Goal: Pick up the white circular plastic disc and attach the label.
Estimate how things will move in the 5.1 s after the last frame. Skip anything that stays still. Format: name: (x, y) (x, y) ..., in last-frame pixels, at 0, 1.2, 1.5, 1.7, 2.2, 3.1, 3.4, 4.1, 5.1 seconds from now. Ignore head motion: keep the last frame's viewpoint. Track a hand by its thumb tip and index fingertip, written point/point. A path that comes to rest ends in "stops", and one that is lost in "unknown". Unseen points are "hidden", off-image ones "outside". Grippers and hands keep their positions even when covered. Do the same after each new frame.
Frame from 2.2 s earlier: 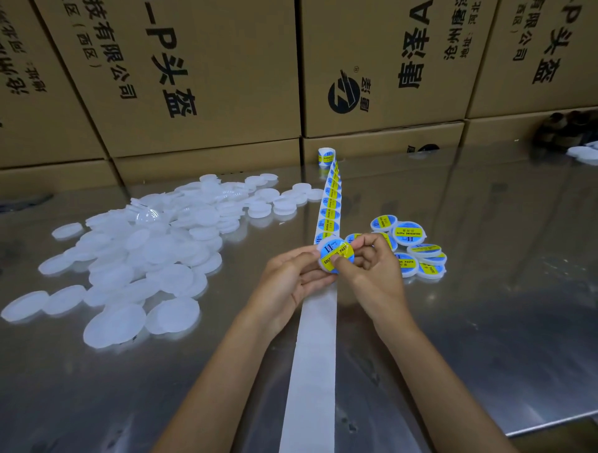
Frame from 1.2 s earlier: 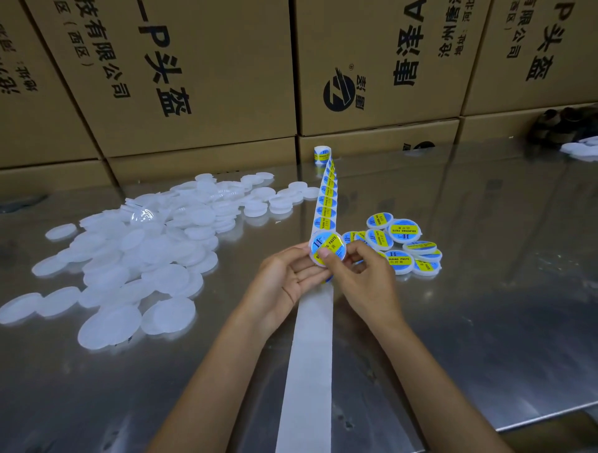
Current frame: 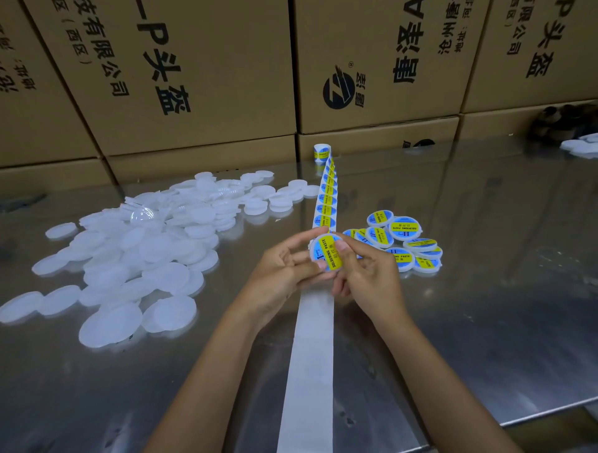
white plastic disc with blue-yellow label: (327, 252) (313, 259) (317, 253) (373, 238) (384, 254) stops
white plastic disc: (310, 191) (310, 191) (310, 191) (310, 191) (310, 191) (314, 192) (299, 169) (289, 237) (302, 265)
round blue-yellow label: hidden hidden hidden (320, 270) (320, 270) (320, 270) (320, 270) (307, 287) (341, 259)
long label backing strip: (318, 294) (318, 294) (318, 294) (318, 294) (318, 294) (318, 294) (318, 294) (305, 304) (314, 306)
left hand: (328, 265)/(331, 232) (321, 255)/(313, 241) (302, 242)/(312, 236) (289, 247)/(298, 238) (284, 251)/(296, 237) (306, 190)/(308, 192) (299, 175)/(294, 176) (286, 238)/(283, 238) (300, 263)/(306, 243)
right hand: (341, 241)/(327, 236) (325, 248)/(317, 239) (323, 256)/(323, 235) (374, 255)/(387, 230) (342, 258)/(332, 244) (320, 242)/(317, 247) (324, 240)/(320, 245) (311, 281)/(309, 274) (341, 260)/(354, 256)

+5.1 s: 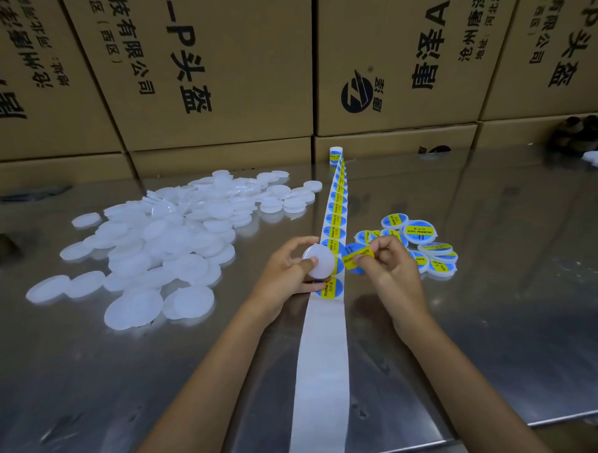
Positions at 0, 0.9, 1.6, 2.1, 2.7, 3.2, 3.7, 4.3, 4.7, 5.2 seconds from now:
white plastic disc: (318, 262) (320, 253) (323, 251) (323, 256) (327, 251) (320, 253) (330, 256) (329, 255) (392, 236) (403, 246)
round blue-yellow label: (357, 258) (320, 253) (323, 251) (323, 256) (327, 251) (320, 254) (330, 256) (329, 255) (392, 235) (403, 245)
left hand: (316, 260)/(322, 241) (308, 247)/(319, 234) (308, 244)/(320, 233) (320, 245)/(322, 240) (327, 255)/(334, 228) (313, 237)/(324, 232) (333, 264)/(332, 239) (318, 247)/(316, 244) (321, 261)/(323, 239) (289, 249)/(297, 241)
right hand: (356, 258)/(370, 255) (318, 253)/(331, 245) (306, 254)/(332, 240) (342, 234)/(331, 259) (338, 240)/(329, 234) (310, 260)/(319, 235) (345, 243)/(327, 242) (329, 254)/(327, 233) (383, 244)/(407, 230) (352, 257)/(346, 245)

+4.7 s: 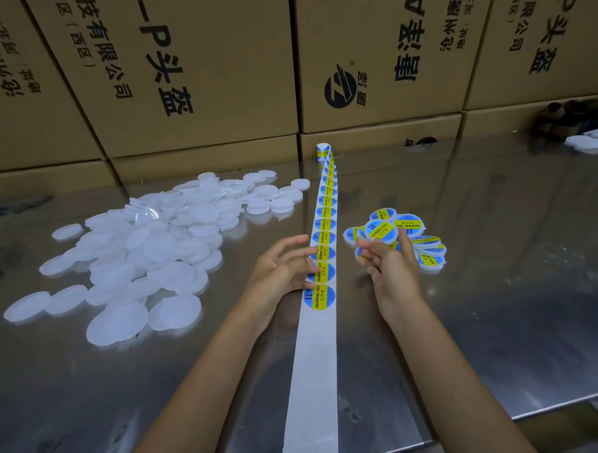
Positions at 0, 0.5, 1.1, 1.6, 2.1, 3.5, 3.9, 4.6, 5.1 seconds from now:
white plastic disc: (380, 232) (392, 241) stops
white plastic disc: (258, 205) (258, 205) (268, 201) (271, 213) (285, 247) (301, 248) (309, 248) (322, 250) (317, 248)
round blue-yellow label: (380, 231) (392, 241) stops
round blue-yellow label: (319, 297) (319, 297) (319, 297) (319, 297) (319, 297) (334, 244) (330, 246) (323, 250) (317, 248)
left hand: (309, 261)/(310, 239) (277, 251)/(284, 242) (286, 203)/(279, 195) (270, 221)/(279, 224) (273, 247)/(275, 236) (298, 252)/(304, 226) (301, 255)/(312, 227) (302, 244)/(322, 231) (302, 248)/(318, 229)
right hand: (371, 241)/(395, 225) (340, 256)/(334, 244) (328, 238)/(325, 242) (329, 238)/(325, 243) (331, 246)/(325, 243) (333, 243)/(337, 235) (327, 246)/(333, 236) (319, 253)/(328, 240) (315, 251)/(340, 225)

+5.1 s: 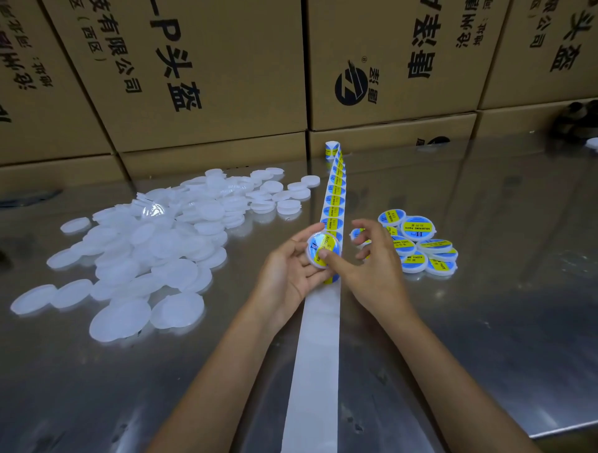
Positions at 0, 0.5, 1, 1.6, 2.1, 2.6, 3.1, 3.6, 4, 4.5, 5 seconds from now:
white plastic disc: (323, 249) (337, 258) (337, 257) (322, 251) (314, 255) (334, 245) (370, 242) (404, 238) stops
white plastic disc: (289, 205) (289, 205) (289, 205) (289, 205) (289, 205) (289, 205) (289, 205) (290, 203) (286, 201) (301, 223) (301, 241)
round blue-yellow label: (323, 249) (337, 258) (337, 257) (322, 251) (315, 255) (334, 245) (371, 241) (404, 237) stops
left hand: (307, 249)/(325, 230) (320, 251)/(340, 239) (322, 247)/(340, 236) (315, 250)/(329, 231) (325, 246)/(321, 235) (336, 258)/(336, 223) (283, 238)/(291, 228) (298, 194)/(275, 199) (284, 200)/(281, 207) (298, 223)/(303, 231) (296, 239)/(299, 247)
right hand: (321, 252)/(347, 226) (348, 230)/(355, 258) (348, 231)/(352, 256) (329, 242)/(330, 244) (325, 244)/(322, 248) (345, 242)/(340, 234) (404, 238)/(411, 214) (351, 238)/(344, 230) (350, 239)/(342, 234) (325, 271)/(323, 251) (322, 275)/(319, 264)

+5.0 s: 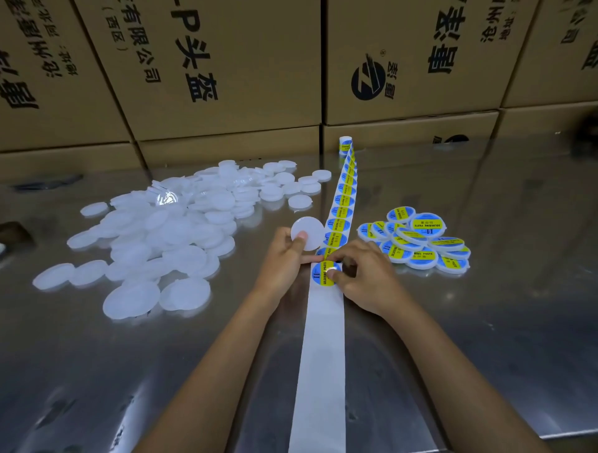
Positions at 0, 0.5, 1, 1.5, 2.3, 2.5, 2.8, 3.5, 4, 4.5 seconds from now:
white plastic disc: (307, 234) (308, 235) (327, 238) (336, 240) (337, 238) (340, 242) (340, 238) (332, 235) (332, 238) (316, 246)
round blue-yellow label: (326, 273) (342, 243) (340, 239) (337, 240) (337, 238) (340, 242) (340, 238) (332, 235) (332, 238) (316, 246)
left hand: (303, 232)/(305, 239) (304, 235)/(309, 222) (315, 236)/(332, 221) (320, 235)/(335, 221) (321, 235)/(339, 220) (326, 235)/(343, 225) (322, 235)/(341, 221) (318, 230)/(332, 220) (319, 228)/(335, 220) (315, 224)/(305, 238)
right hand: (326, 268)/(324, 257) (341, 246)/(347, 237) (332, 240)/(346, 228) (329, 242)/(343, 229) (330, 235)/(348, 235) (355, 227)/(358, 242) (321, 241)/(351, 240) (326, 240)/(339, 232) (329, 239)/(345, 239) (304, 258)/(320, 241)

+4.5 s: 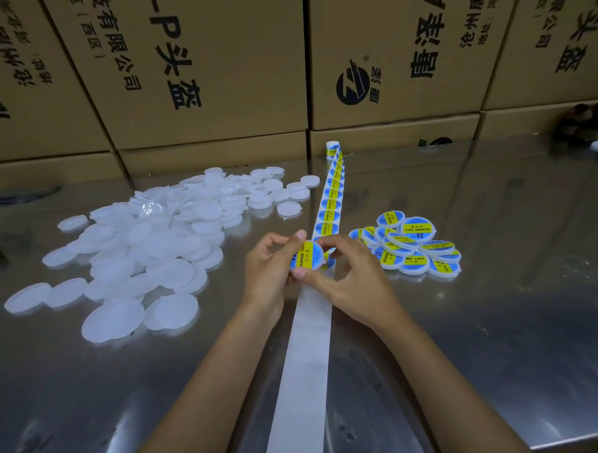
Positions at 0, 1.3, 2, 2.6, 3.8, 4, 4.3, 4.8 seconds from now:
white plastic disc: (306, 256) hidden (383, 239) stops
white plastic disc: (289, 208) (289, 209) (280, 219) (298, 242) (314, 253) (322, 254) (327, 254) (323, 248)
round blue-yellow label: (306, 256) hidden (383, 238) stops
round blue-yellow label: hidden (321, 261) (321, 261) (312, 291) (331, 252) (328, 253) (329, 254) (323, 248)
long label backing strip: (314, 300) (314, 300) (314, 300) (309, 318) (318, 315) stops
left hand: (305, 233)/(295, 248) (295, 214)/(285, 202) (268, 212)/(273, 212) (291, 241)/(295, 240) (300, 247)/(312, 233) (306, 246)/(321, 233) (311, 247)/(325, 233) (307, 242)/(321, 228)
right hand: (295, 269)/(311, 250) (339, 251)/(346, 236) (322, 261)/(322, 251) (310, 287)/(312, 266) (324, 253)/(333, 242) (322, 253)/(333, 242) (322, 254)/(333, 243) (310, 251)/(336, 233)

